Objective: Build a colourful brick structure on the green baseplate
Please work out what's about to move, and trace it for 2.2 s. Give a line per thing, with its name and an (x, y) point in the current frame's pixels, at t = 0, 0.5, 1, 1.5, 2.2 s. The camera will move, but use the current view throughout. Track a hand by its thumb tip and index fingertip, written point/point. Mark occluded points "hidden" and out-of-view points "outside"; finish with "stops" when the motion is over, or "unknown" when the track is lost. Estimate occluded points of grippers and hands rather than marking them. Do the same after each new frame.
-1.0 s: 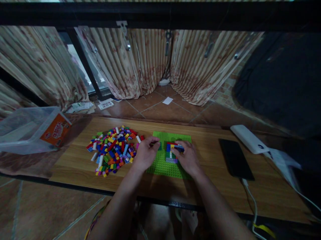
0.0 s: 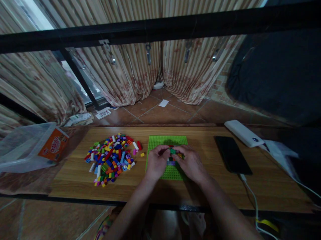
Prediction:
left hand: (170, 151)/(171, 148) (165, 149)/(166, 143) (168, 147)/(169, 143) (171, 148)/(171, 146) (166, 147)/(168, 143)
right hand: (173, 154)/(170, 152) (177, 155)/(176, 151) (178, 150)/(179, 147) (177, 148)/(180, 147) (183, 143)/(181, 144)

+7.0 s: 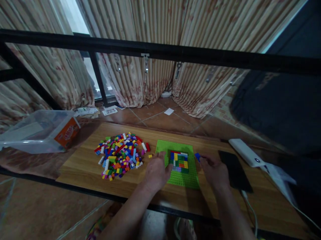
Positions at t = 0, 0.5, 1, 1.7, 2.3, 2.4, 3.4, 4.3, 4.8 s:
blue brick: (198, 156) (190, 158) (187, 160) (188, 160) hidden hidden (187, 159) stops
left hand: (170, 164)/(166, 154) (173, 168)/(170, 155) (174, 169)/(173, 159) (175, 170)/(173, 159) (176, 170)/(173, 158) (175, 170)/(173, 158) (148, 144)/(151, 141) (147, 149)/(151, 147) (148, 149)/(153, 145)
right hand: (201, 157)/(199, 156) (190, 160)/(188, 160) (188, 157)/(188, 162) (189, 156)/(189, 164) (185, 161)/(189, 163) (185, 161)/(189, 164) (191, 153)/(192, 158) (199, 150)/(197, 153) (198, 150)/(195, 152)

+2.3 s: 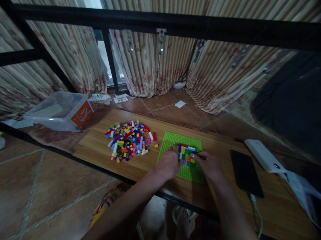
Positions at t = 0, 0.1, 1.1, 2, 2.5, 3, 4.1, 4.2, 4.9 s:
long red brick: (154, 136) (154, 136) hidden hidden hidden (178, 146) (191, 160) stops
left hand: (181, 162)/(180, 150) (181, 161)/(180, 150) (155, 133)/(158, 131) (154, 138)/(158, 137) (155, 138)/(160, 135) (181, 141)/(181, 135) (185, 160)/(190, 157) (186, 162)/(191, 159) (186, 160)/(187, 160)
right hand: (192, 154)/(195, 158) (192, 155)/(195, 158) (200, 147)/(200, 153) (209, 145)/(206, 149) (208, 145)/(204, 147) (188, 147)/(185, 148) (197, 165)/(196, 165) (196, 165)/(196, 165) (201, 160)/(198, 162)

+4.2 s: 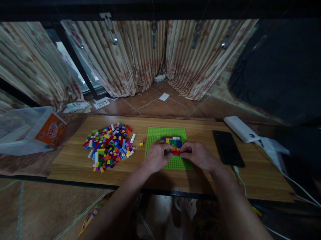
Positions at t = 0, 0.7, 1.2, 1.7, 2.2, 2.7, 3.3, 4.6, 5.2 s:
left hand: (171, 154)/(175, 151) (171, 152)/(172, 152) (171, 149)/(172, 149) (171, 149)/(171, 152) (170, 149)/(171, 154) (170, 149)/(171, 151) (165, 148)/(169, 147) (155, 141)/(158, 142) (127, 135)/(131, 136)
right hand: (181, 155)/(181, 155) (184, 149)/(183, 151) (181, 147)/(182, 152) (180, 148)/(181, 150) (180, 148)/(182, 150) (179, 148)/(182, 151) (180, 148)/(181, 151) (183, 144)/(186, 151) (182, 142)/(186, 148)

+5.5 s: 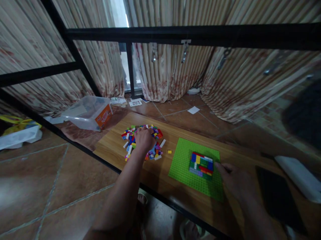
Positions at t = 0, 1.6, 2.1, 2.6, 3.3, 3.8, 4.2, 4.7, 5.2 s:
small lime green brick: hidden hidden hidden hidden (200, 159) (221, 162) (206, 162) stops
left hand: (150, 137)/(154, 133) (136, 134)/(140, 130) (133, 150)/(139, 144) (145, 144)/(146, 141) (200, 159)/(194, 166) (188, 151)/(186, 156) (189, 155)/(188, 159) stops

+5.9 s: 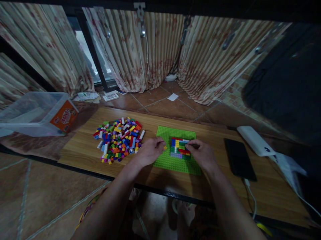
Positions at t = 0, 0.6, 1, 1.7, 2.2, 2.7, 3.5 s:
orange-yellow brick: (165, 147) (165, 148) (170, 148) (133, 133) hidden hidden hidden
small yellow brick: (149, 143) (149, 143) (149, 143) (149, 143) (145, 145) (141, 148) (151, 143)
left hand: (165, 144)/(165, 150) (164, 146)/(165, 151) (169, 149)/(174, 147) (131, 134)/(135, 131) (130, 139)/(134, 135) (127, 141)/(134, 137) (126, 140)/(134, 139)
right hand: (186, 144)/(187, 145) (181, 145)/(186, 146) (181, 144)/(187, 147) (172, 143)/(172, 144) (137, 153)/(136, 146) (141, 151)/(136, 147) (153, 143)/(150, 140)

